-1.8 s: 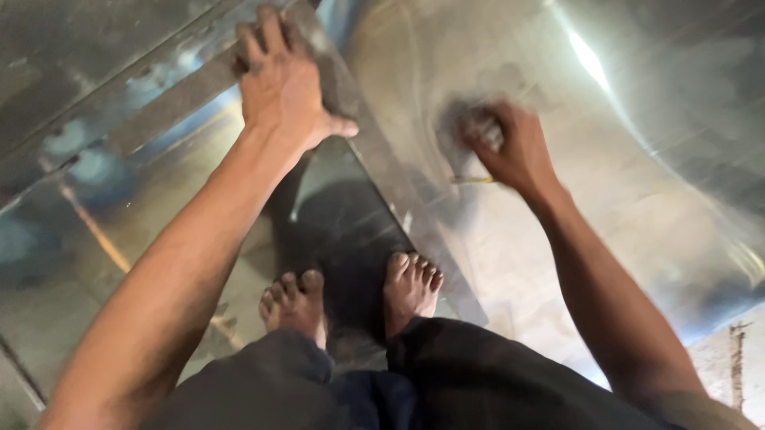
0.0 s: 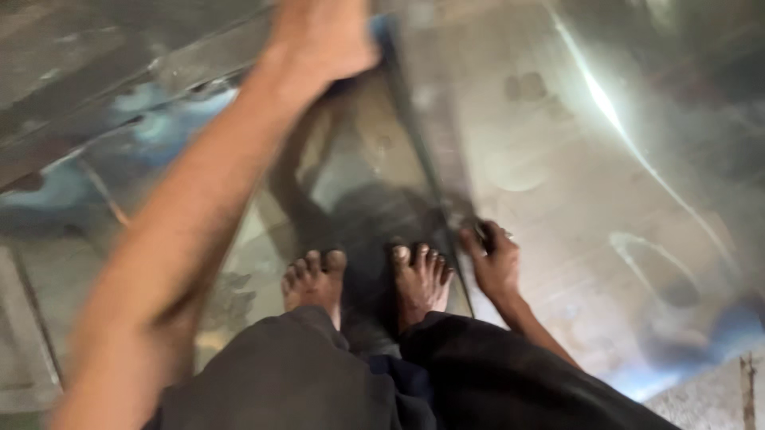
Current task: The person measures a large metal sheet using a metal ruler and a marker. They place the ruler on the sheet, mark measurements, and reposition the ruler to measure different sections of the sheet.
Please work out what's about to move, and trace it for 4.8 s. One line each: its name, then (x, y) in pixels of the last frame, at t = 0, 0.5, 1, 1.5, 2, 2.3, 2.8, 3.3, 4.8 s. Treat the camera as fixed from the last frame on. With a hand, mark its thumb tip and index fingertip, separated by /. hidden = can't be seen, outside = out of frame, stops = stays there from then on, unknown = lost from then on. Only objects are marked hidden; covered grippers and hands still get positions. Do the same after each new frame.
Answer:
L-shaped steel square ruler: (436, 125) (431, 19) hidden hidden hidden hidden hidden hidden hidden
L-shaped steel square ruler: (26, 340) (26, 340) outside (196, 179) (190, 102) (209, 104) (195, 109) (194, 119) (122, 158)
small yellow and white marker: (498, 234) (470, 16) (412, 35) (356, 54) (301, 72) (307, 73) (299, 75) (319, 118) (226, 103)
right hand: (479, 229)/(485, 228) outside/(430, 1) (180, 191)/(170, 173) (271, 168)/(264, 117) (285, 106)/(292, 55) (288, 105)/(293, 51) (286, 96)/(287, 30) (306, 113)/(300, 97) (227, 137)/(222, 81)

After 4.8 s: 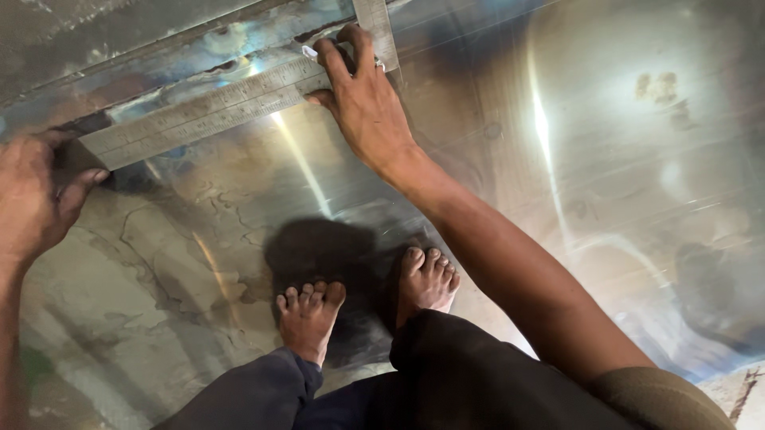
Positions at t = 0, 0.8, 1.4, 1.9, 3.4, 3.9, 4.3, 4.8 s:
L-shaped steel square ruler: (215, 112) (194, 115) (195, 121) (195, 118) (187, 121) (79, 233) outside outside
small yellow and white marker: (314, 55) (283, 149) (204, 159) (254, 214) hidden hidden (146, 209) (137, 214)
left hand: (104, 168)/(65, 148) (14, 107)/(36, 131) (43, 116)/(65, 137) (44, 116)/(63, 141) (44, 111)/(66, 139) outside (87, 254)/(27, 238) (100, 255)/(34, 225)
right hand: (308, 95)/(316, 28) (290, 156)/(270, 135) (194, 150)/(184, 138) (229, 198)/(241, 195) (203, 190)/(204, 183) (240, 197)/(235, 160) (145, 230)/(122, 193) (132, 231)/(108, 194)

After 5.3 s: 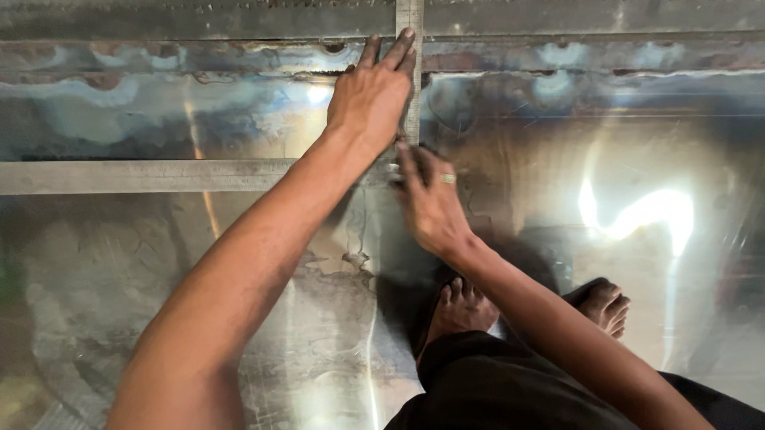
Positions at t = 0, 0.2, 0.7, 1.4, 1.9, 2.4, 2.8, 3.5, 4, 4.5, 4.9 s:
L-shaped steel square ruler: (209, 176) (205, 176) (208, 176) (347, 159) (459, 157) (451, 149) (446, 147) (629, 193) outside outside outside
small yellow and white marker: (397, 172) hidden hidden hidden (563, 158) (506, 153) (481, 109) (738, 236) outside outside outside
left hand: (379, 104)/(410, 41) (382, 138)/(403, 53) (384, 132)/(405, 52) (290, 189)/(270, 134) (361, 175)/(335, 140) (367, 170)/(344, 132) (368, 167)/(343, 128) (548, 204)/(529, 165) outside outside outside
right hand: (386, 181)/(388, 134) (433, 139)/(438, 100) (422, 155)/(420, 103) (480, 185)/(495, 139) (551, 176)/(573, 140) (504, 146)/(490, 133) (468, 140)/(455, 130) (719, 262)/(741, 222) outside outside outside

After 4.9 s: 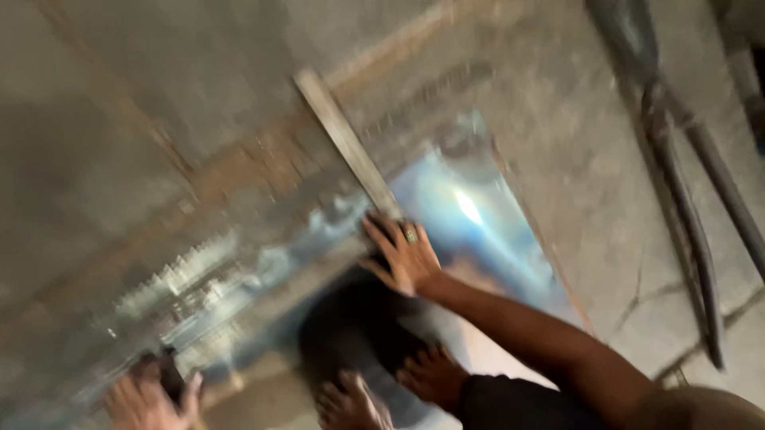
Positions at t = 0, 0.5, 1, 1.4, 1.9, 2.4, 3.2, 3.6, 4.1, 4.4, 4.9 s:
L-shaped steel square ruler: (281, 299) (318, 221) (320, 213) (324, 215) (310, 219) (318, 222) (304, 235) (274, 253) (279, 252) (260, 265) (260, 258)
small yellow and white marker: (380, 209) (399, 159) (386, 160) (405, 175) (428, 193) (421, 190) (377, 185) (353, 182) (355, 186) (337, 207) (284, 286)
left hand: (200, 367)/(157, 359) (248, 286)/(216, 262) (235, 289)/(201, 266) (243, 291)/(209, 266) (253, 288)/(216, 266) (258, 293)/(223, 269) (233, 304)/(198, 289) (188, 328)/(159, 313) (198, 321)/(171, 299) (200, 323)/(168, 302) (209, 313)/(178, 308)
right hand: (364, 266)/(364, 221) (387, 185)/(394, 140) (384, 188)/(391, 147) (398, 184)/(408, 147) (420, 193)/(417, 178) (419, 193)/(417, 182) (354, 246)/(352, 199) (356, 214)/(355, 178) (355, 212)/(351, 175) (347, 220)/(326, 193) (272, 290)/(265, 279)

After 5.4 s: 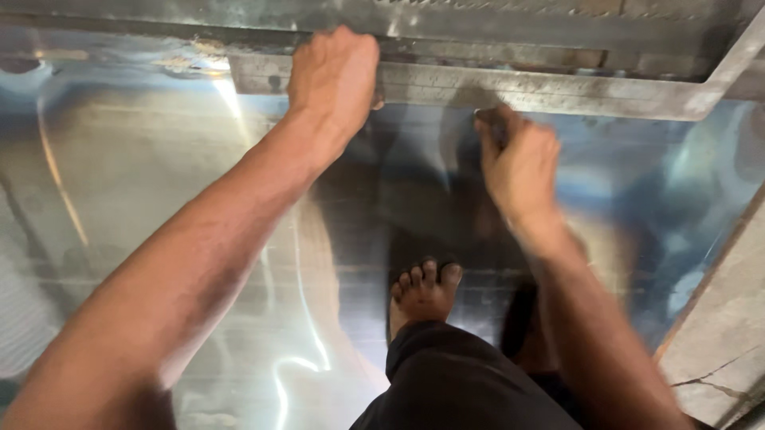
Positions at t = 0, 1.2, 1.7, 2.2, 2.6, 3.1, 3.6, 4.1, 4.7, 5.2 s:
L-shaped steel square ruler: (460, 87) (462, 87) (464, 86) (334, 183) (196, 164) (201, 164) (194, 162) (199, 161) (396, 145) (485, 135)
small yellow and white marker: (490, 127) (453, 136) (474, 157) (493, 175) (389, 168) (389, 168) hidden hidden hidden hidden
left hand: (367, 95)/(360, 77) (370, 90)/(364, 72) (375, 89)/(360, 72) (212, 195)/(195, 159) (266, 185)/(235, 147) (264, 185)/(232, 148) (390, 148)/(408, 67) (386, 161)/(403, 80) (293, 174)/(281, 109) (371, 153)/(351, 112)
right hand: (470, 128)/(469, 118) (434, 118)/(436, 99) (406, 188)/(407, 177) (473, 189)/(481, 152) (365, 186)/(378, 146) (365, 184)/(380, 144) (429, 153)/(448, 101) (438, 170)/(442, 122) (499, 169)/(516, 129) (580, 146)/(621, 103)

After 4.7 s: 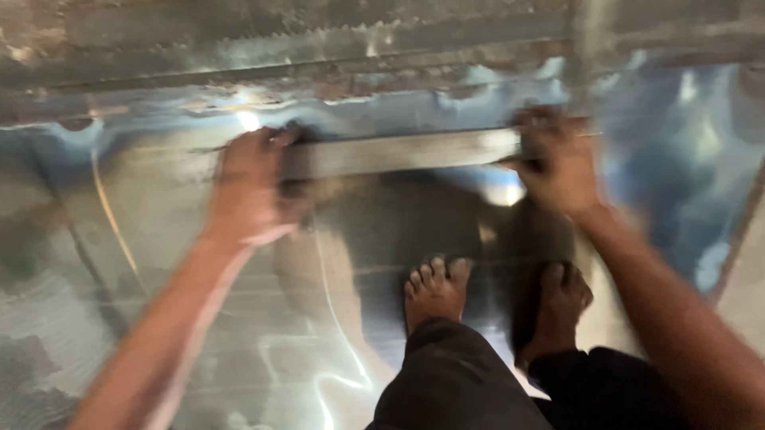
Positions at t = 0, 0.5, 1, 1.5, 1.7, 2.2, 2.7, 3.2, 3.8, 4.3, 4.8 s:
L-shaped steel square ruler: (394, 153) (477, 133) (475, 125) (466, 122) (479, 121) (474, 118) (506, 185) (585, 235) (522, 213) (545, 317) (536, 307)
small yellow and white marker: hidden hidden (618, 112) (492, 102) (441, 97) (514, 135) (575, 166) (723, 401) (644, 395) (681, 391) (688, 404)
left hand: (304, 191)/(288, 134) (374, 164)/(351, 129) (377, 154)/(356, 118) (381, 150)/(359, 113) (379, 150)/(359, 113) (380, 145)/(353, 104) (408, 223)/(378, 192) (524, 246)/(512, 213) (495, 236)/(476, 208) (524, 337)/(516, 309) (514, 327)/(518, 304)
right hand: (497, 164)/(507, 123) (572, 131)/(607, 84) (583, 120)/(614, 75) (451, 110)/(441, 110) (423, 137)/(404, 116) (483, 94)/(462, 84) (554, 192)/(585, 147) (652, 380)/(695, 357) (625, 380)/(646, 370) (671, 383)/(680, 368) (686, 398)/(684, 374)

